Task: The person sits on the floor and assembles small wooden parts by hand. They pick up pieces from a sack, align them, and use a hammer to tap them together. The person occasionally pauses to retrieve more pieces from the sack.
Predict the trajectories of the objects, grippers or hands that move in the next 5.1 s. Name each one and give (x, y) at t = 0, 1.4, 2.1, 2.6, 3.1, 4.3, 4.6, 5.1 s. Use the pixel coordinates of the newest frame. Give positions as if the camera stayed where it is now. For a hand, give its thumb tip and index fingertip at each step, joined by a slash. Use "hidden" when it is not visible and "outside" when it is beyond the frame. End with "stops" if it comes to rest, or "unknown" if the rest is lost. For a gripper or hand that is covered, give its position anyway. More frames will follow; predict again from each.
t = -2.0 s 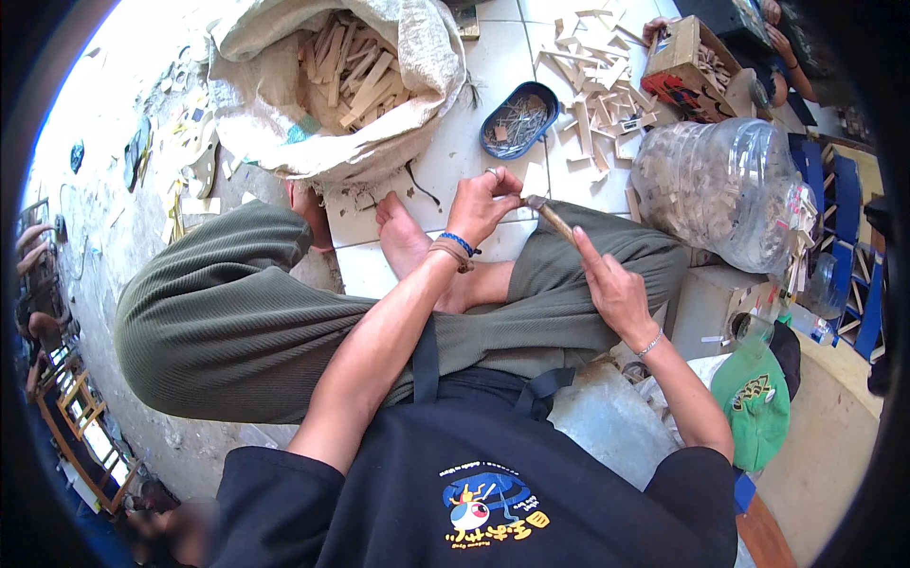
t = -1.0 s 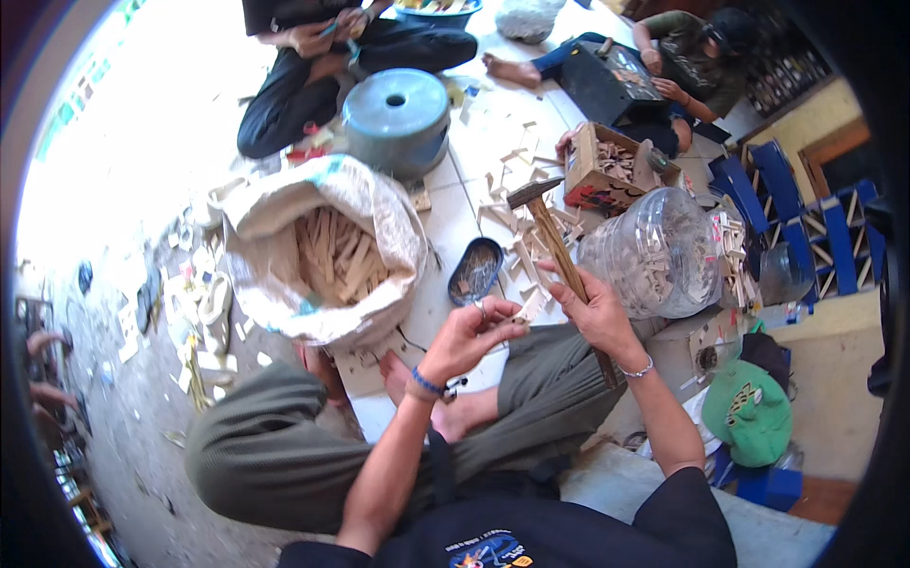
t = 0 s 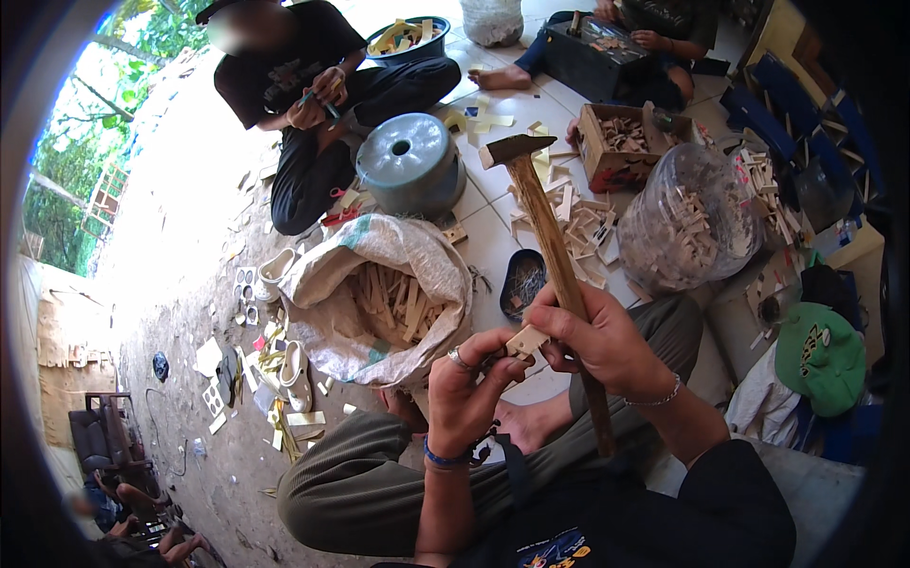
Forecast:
wooden-handled hammer: (560, 270) (557, 278) (580, 306) (594, 369) (554, 382) stops
joined wooden strip assembly: (525, 342) (537, 331) (517, 329) (495, 355) (510, 347) hidden hidden hidden
left hand: (514, 362)/(514, 335) (532, 352)/(528, 327) (512, 360)/(511, 311) (490, 367)/(480, 354) (510, 354)/(508, 339) (531, 349)/(528, 332) (542, 353)/(530, 338) (547, 352)/(537, 330)
right hand: (535, 313)/(530, 317) (548, 301)/(545, 310) (575, 292)/(563, 297) (587, 379)/(601, 365) (524, 336)/(526, 322) (388, 282)/(382, 284) (370, 294)/(357, 292) (385, 276)/(368, 270)

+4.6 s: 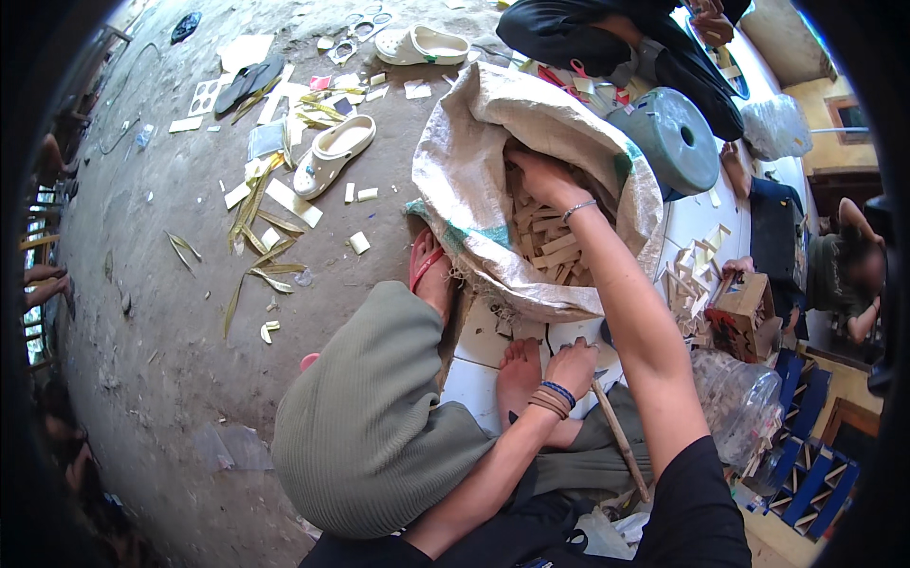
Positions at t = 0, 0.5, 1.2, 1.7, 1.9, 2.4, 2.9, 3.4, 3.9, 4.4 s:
joined wooden strip assembly: hidden hidden hidden (591, 345) (589, 345) (586, 345) (573, 334) (581, 361) (609, 346) (604, 352)
short wooden slat: hidden hidden hidden hidden hidden hidden hidden (636, 298) (642, 369) (628, 370)
left hand: (587, 375)/(589, 355) (591, 379)/(599, 354) (592, 377)/(596, 354) (588, 360)/(595, 351) (583, 359)/(590, 350) (582, 363)/(585, 350) (580, 341)/(572, 326) (581, 333)/(577, 316) (603, 334)/(593, 320) (608, 339)/(578, 306)
right hand: (518, 174)/(502, 155) (548, 179)/(536, 154) (543, 229)/(546, 215) (546, 225)/(540, 214) (535, 220)/(525, 207) (534, 214)/(534, 202) (525, 214)/(525, 209) (646, 306)/(643, 297) (652, 374)/(654, 363) (633, 378)/(634, 369)

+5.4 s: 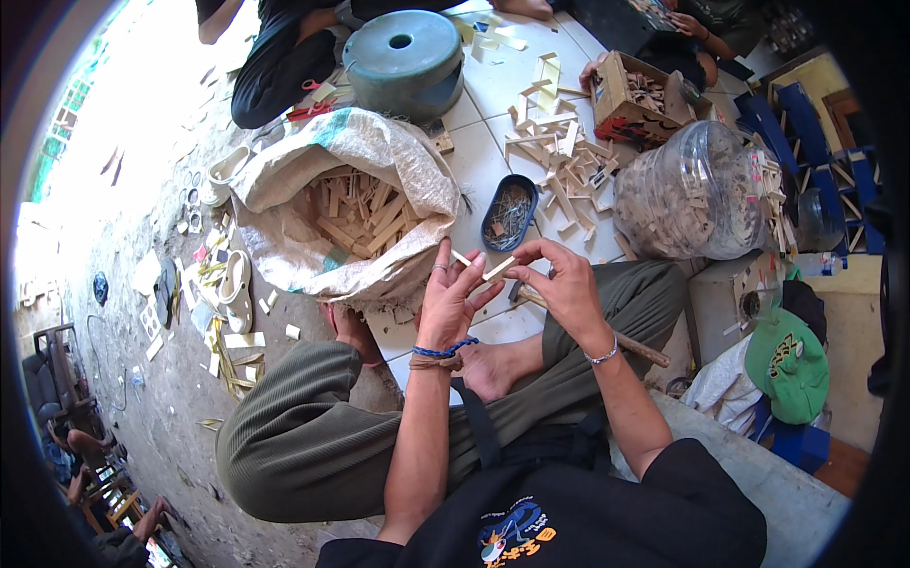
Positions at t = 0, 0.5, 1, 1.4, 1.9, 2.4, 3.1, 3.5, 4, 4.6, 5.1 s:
joined wooden strip assembly: (479, 271) (476, 270) (489, 273) (495, 273) (484, 279) (483, 281) (483, 278) (485, 279) (493, 279) stops
left hand: (478, 262)/(446, 245) (488, 273)/(439, 239) (492, 278)/(482, 247) (501, 286)/(492, 258) (497, 287)/(492, 264) (498, 285)/(494, 262) (506, 287)/(494, 263) (501, 281)/(493, 268) stops
right hand: (514, 270)/(521, 256) (536, 283)/(543, 271) (521, 286)/(525, 275) (519, 268)/(519, 258) (506, 262)/(504, 262) (507, 261)/(506, 263) (504, 258)/(505, 257) (505, 259)/(507, 258) (521, 215)/(522, 213) (523, 195)/(520, 189) (515, 206)/(509, 206)

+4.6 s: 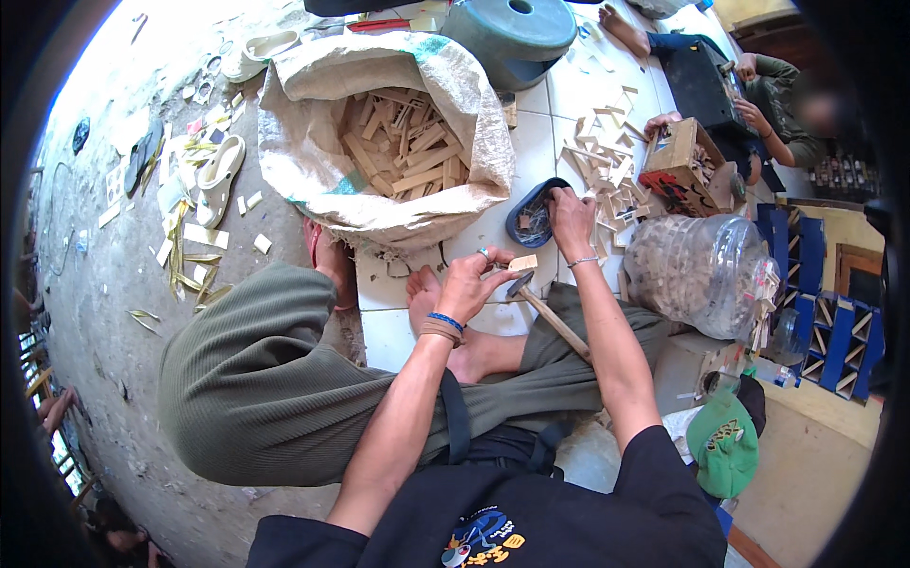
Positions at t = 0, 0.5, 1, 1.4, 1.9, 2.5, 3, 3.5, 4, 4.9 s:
right hand: (551, 199)/(551, 193) (542, 206)/(535, 203) (541, 213)/(546, 205) (541, 236)/(540, 228) (527, 263)/(528, 255) (528, 263)/(529, 255) (525, 263)/(528, 257) (524, 265)/(523, 256) (519, 267)/(521, 249) (526, 252)/(526, 249)

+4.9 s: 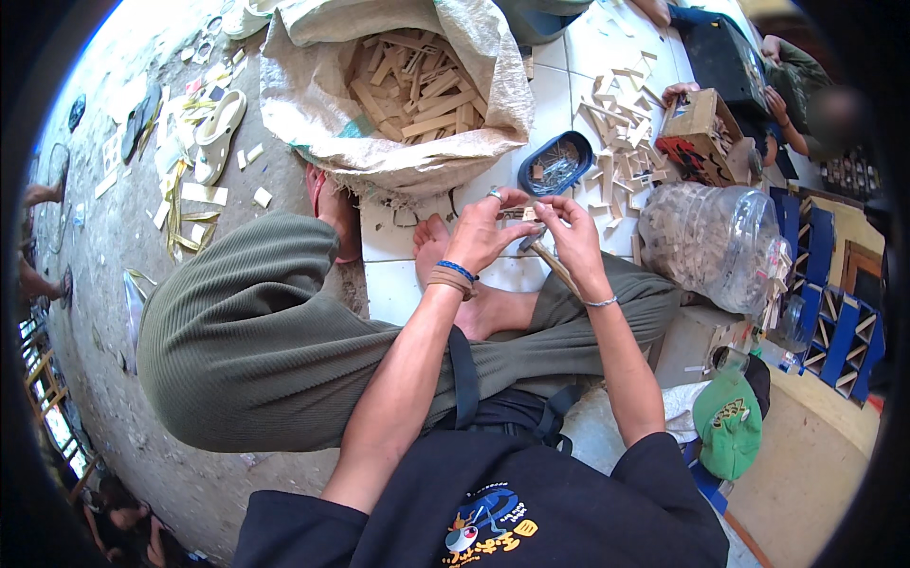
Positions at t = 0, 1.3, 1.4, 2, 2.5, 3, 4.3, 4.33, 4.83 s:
wooden-handled hammer: (567, 281) (610, 256) (607, 252) (572, 264) (571, 262) (566, 264) hidden hidden hidden
joined wooden strip assembly: (513, 213) (504, 211) (503, 212) (500, 210) (500, 213) (495, 212) (504, 189) (507, 190) (505, 217)
left hand: (533, 220)/(526, 199) (513, 215)/(512, 209) (512, 216)/(511, 209) (512, 216)/(510, 208) (516, 216)/(515, 208) (509, 217)/(511, 210) (508, 193)/(503, 184) stops
right hand: (540, 205)/(540, 203) (594, 262)/(603, 253) (594, 262)/(605, 234) (562, 274)/(566, 231) (563, 275)/(562, 232) (560, 273)/(558, 234) (545, 216)/(542, 196) (545, 214)/(543, 192) (520, 222)/(523, 195)

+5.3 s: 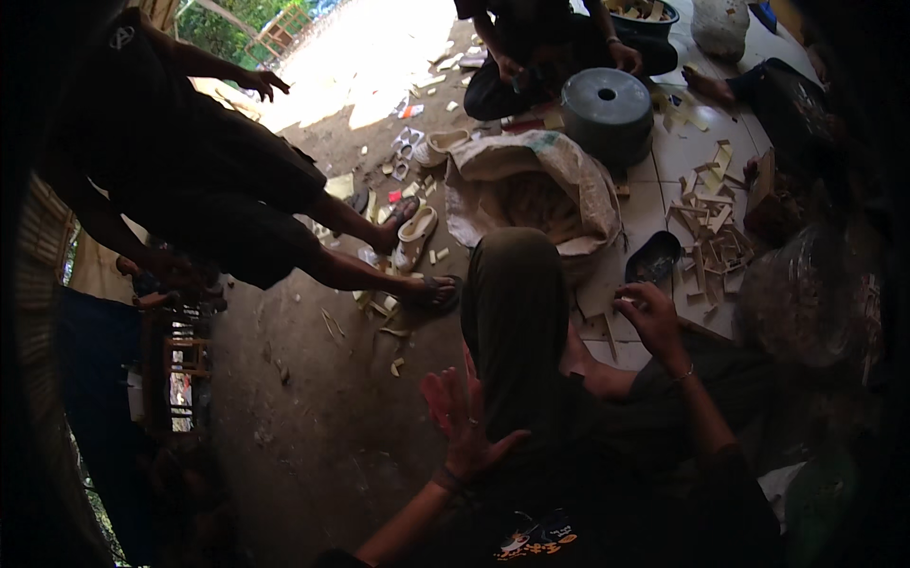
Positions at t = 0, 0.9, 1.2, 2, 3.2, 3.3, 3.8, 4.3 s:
short wooden slat: hidden hidden hidden hidden (565, 375) (577, 366) (624, 330) (622, 348)
left hand: (521, 422)/(474, 382) (468, 451)/(471, 444) (490, 420)/(494, 413) (477, 440)/(481, 428) (186, 401)/(192, 402) (176, 389)/(182, 386) (147, 324)/(158, 312) (261, 228)/(265, 198)
right hand: (618, 305)/(622, 292) (511, 452)/(508, 438) (499, 432)/(498, 418) (526, 412)/(527, 397) (552, 385)/(558, 371) (564, 376)/(571, 363) (614, 335)/(621, 323) (611, 355)/(623, 346)

